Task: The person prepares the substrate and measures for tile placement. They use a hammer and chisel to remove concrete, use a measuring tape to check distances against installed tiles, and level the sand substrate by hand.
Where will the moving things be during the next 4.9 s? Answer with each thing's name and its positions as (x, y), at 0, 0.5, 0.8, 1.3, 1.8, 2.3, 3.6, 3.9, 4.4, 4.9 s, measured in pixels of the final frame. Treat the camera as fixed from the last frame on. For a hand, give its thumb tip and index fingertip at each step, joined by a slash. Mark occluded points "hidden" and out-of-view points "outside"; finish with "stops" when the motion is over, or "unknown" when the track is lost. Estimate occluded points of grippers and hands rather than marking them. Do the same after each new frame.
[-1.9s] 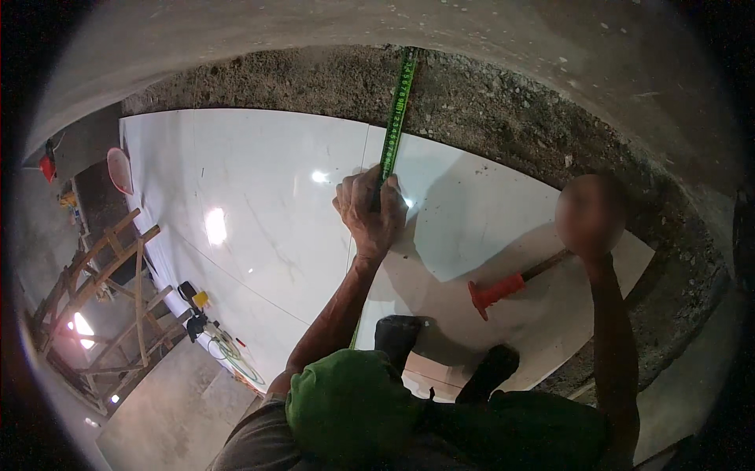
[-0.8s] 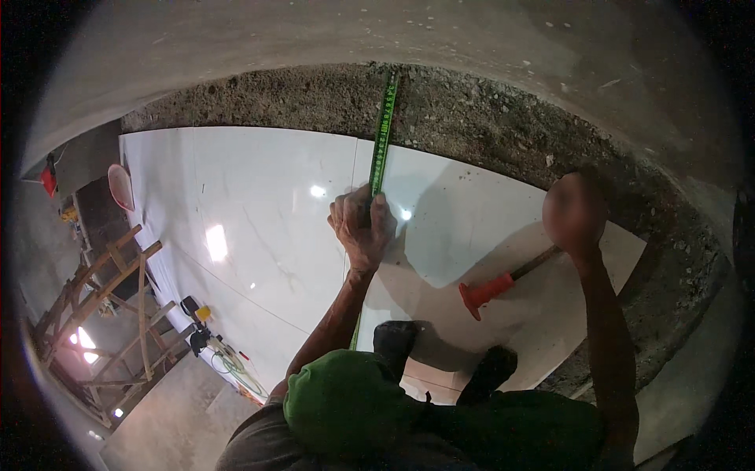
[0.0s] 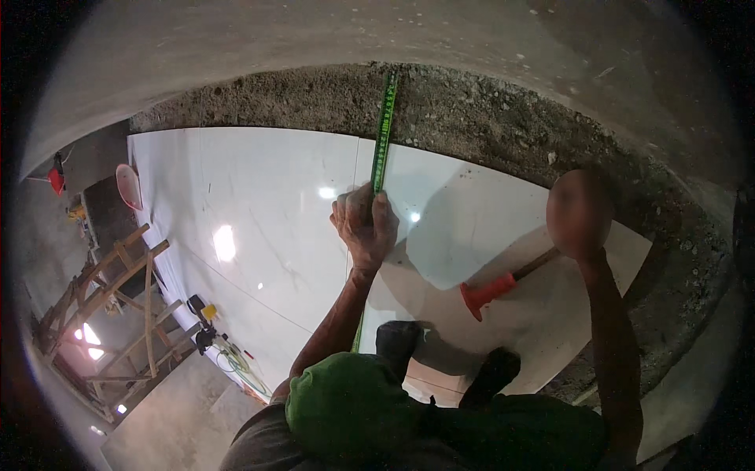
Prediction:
green measuring tape: (380, 161) (379, 162) (379, 161) (377, 165) (343, 207) (332, 190) (275, 291) stops
chisel with orange grip: (505, 283) (505, 283) (505, 283) (505, 283) (505, 283) (505, 283) (437, 344) (358, 371) (285, 338) (329, 252)
wooden-handled hammer: hidden hidden hidden hidden (617, 390) (617, 349) hidden hidden (509, 381) (446, 316)
left hand: (384, 198)/(374, 187) (383, 197)/(374, 188) (383, 198)/(374, 190) (381, 193)/(372, 183) (344, 245)/(340, 237) (319, 289)/(315, 287) (450, 327)/(444, 310) (376, 360)/(378, 334) (294, 318)/(301, 305) (335, 237)/(352, 236)
right hand: (563, 184)/(567, 183) (563, 183)/(569, 183) (558, 184)/(564, 178) (552, 176)/(558, 171) (540, 292)/(557, 271) (598, 344)/(611, 345) (615, 346)/(631, 347) (584, 326)/(594, 316) (517, 336)/(525, 333) (470, 312)/(497, 299)

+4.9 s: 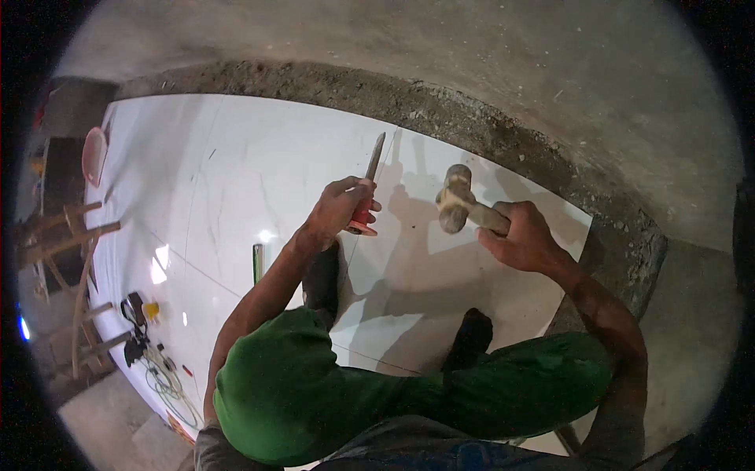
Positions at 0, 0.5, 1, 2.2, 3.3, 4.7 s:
chisel with orange grip: (367, 188) (395, 146) (366, 163) (406, 123) (413, 115) (386, 112)
wooden-handled hammer: (481, 213) (508, 226) (436, 225) (391, 236) (397, 204) (383, 194)
left hand: (366, 185)/(374, 192) (405, 151)/(406, 156) (372, 194)/(369, 178) (403, 113)/(413, 122) (408, 112)/(416, 116) (386, 106)/(393, 110)
right hand: (483, 236)/(498, 232) (520, 243)/(520, 224) (455, 244)/(455, 228) (402, 246)/(404, 227) (411, 210)/(413, 192) (396, 214)/(402, 195)

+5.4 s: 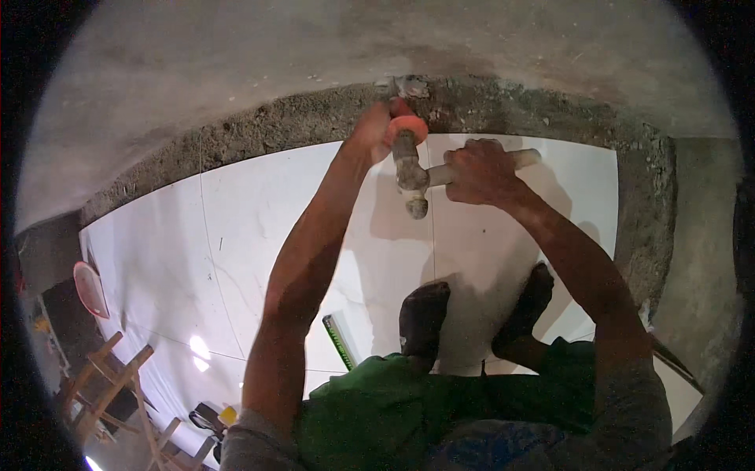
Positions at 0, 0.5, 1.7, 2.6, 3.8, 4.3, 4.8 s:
chisel with orange grip: (401, 112) (389, 109) (379, 118) (378, 112) (364, 137) (350, 127) (351, 118)
wooden-handled hammer: (441, 175) (440, 188) (416, 184) (430, 252) (444, 241) (405, 284) (407, 200)
left hand: (397, 107)/(407, 109) (386, 99)/(397, 104) (375, 111)/(386, 118) (374, 108)/(382, 109) (357, 125)/(376, 128) (344, 117)/(356, 120) (345, 110)/(353, 111)
right hand: (452, 191)/(454, 177) (457, 201)/(459, 187) (436, 204)/(438, 189) (434, 230)/(430, 222) (456, 242)/(461, 230) (431, 279)/(420, 258) (430, 209)/(430, 193)

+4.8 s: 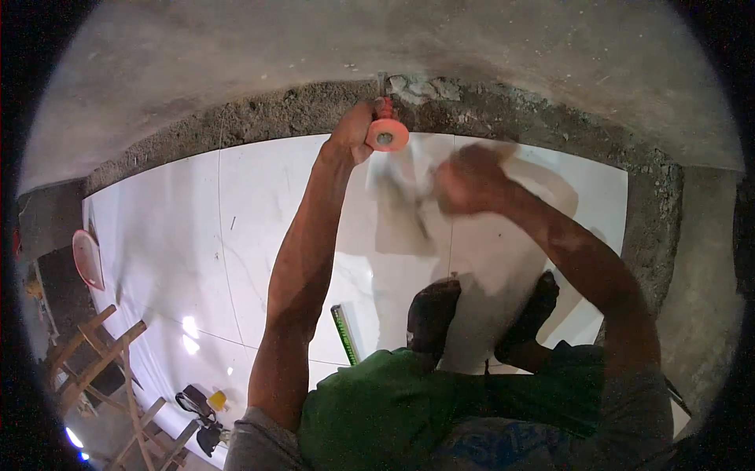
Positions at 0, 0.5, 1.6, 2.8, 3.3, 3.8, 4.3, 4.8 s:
chisel with orange grip: (385, 112) (386, 115) (379, 110) (369, 127) (431, 121) (445, 119) (426, 121) (451, 199)
wooden-handled hammer: (432, 198) (412, 194) (396, 231) (424, 222) (460, 225) (458, 180) (455, 232) (540, 268)
left hand: (379, 104)/(388, 106) (382, 109)/(391, 109) (369, 88)/(384, 93) (363, 122)/(370, 130) (420, 112)/(428, 119) (418, 107)/(427, 111) (407, 109)/(417, 117) (436, 203)/(428, 192)
right hand: (454, 208)/(455, 194) (438, 217)/(438, 201) (426, 233)/(416, 206) (441, 235)/(445, 220) (474, 239)/(479, 225) (472, 208)/(475, 193) (471, 239)/(471, 216) (550, 276)/(556, 259)

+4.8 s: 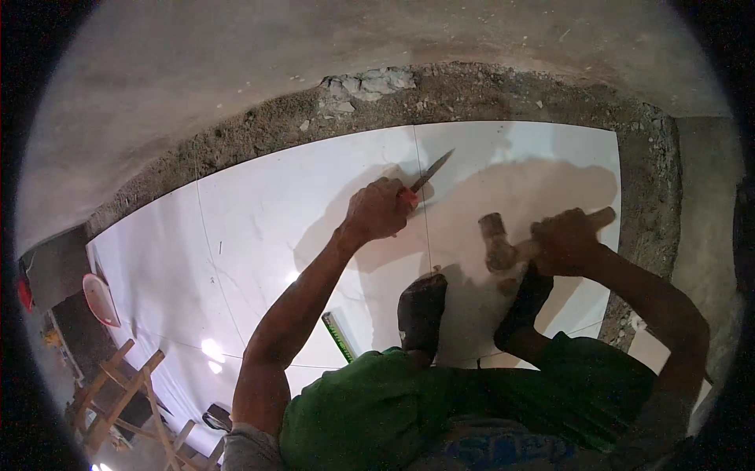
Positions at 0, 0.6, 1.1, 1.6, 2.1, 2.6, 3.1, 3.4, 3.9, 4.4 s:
chisel with orange grip: (410, 193) (474, 214) stops
wooden-handled hammer: (526, 248) (552, 283) (528, 278) (530, 278) (518, 275) (536, 284) (536, 281) (536, 283) (532, 280) (585, 304)
handful of broken concrete chunks: (360, 86) (370, 85) (378, 81) (367, 85) (330, 92) (641, 168) stops
left hand: (407, 196)/(399, 186) (359, 103)/(338, 90) (406, 82)/(339, 78) (382, 90)/(338, 83) (364, 88)/(346, 87) (553, 102)/(528, 74) (396, 98)/(374, 92) (387, 80)/(342, 78) (447, 71)/(432, 67) (606, 265)/(611, 248)
right hand: (538, 256)/(543, 237) (546, 293)/(555, 285) (532, 286)/(540, 275) (532, 288)/(539, 276) (527, 293)/(534, 274) (536, 297)/(547, 287) (543, 290)/(553, 285) (538, 293)/(550, 284) (536, 297)/(545, 286) (536, 290)/(544, 284)

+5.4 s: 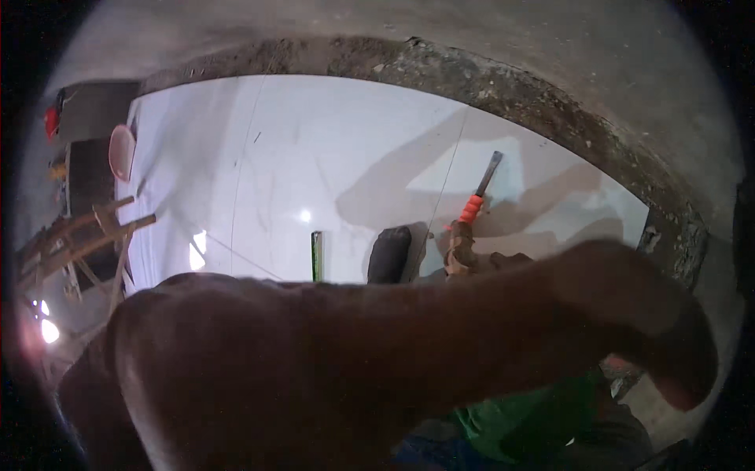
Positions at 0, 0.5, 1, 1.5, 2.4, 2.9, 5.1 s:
green measuring tape: (317, 257) (317, 257) (317, 257) (317, 257) (317, 257) hidden (684, 317)
chisel with orange grip: (477, 200) (477, 200) (477, 200) (477, 200) (477, 200) (465, 193) (583, 242)
wooden-handled hammer: (470, 258) (448, 247) (489, 228) (495, 240) (536, 262) (535, 261) (624, 300)
left hand: (521, 364)/(552, 292) (292, 228)/(300, 225) (331, 219)/(334, 210) (271, 184)/(270, 182) (323, 157)/(325, 153) (454, 194)/(448, 169) (646, 144)/(630, 139)
right hand: (482, 277)/(492, 262) (459, 257)/(467, 241) (490, 238)/(498, 241) (494, 245)/(500, 251) (536, 261)/(543, 270) (538, 271)/(548, 273) (693, 295)/(684, 275)

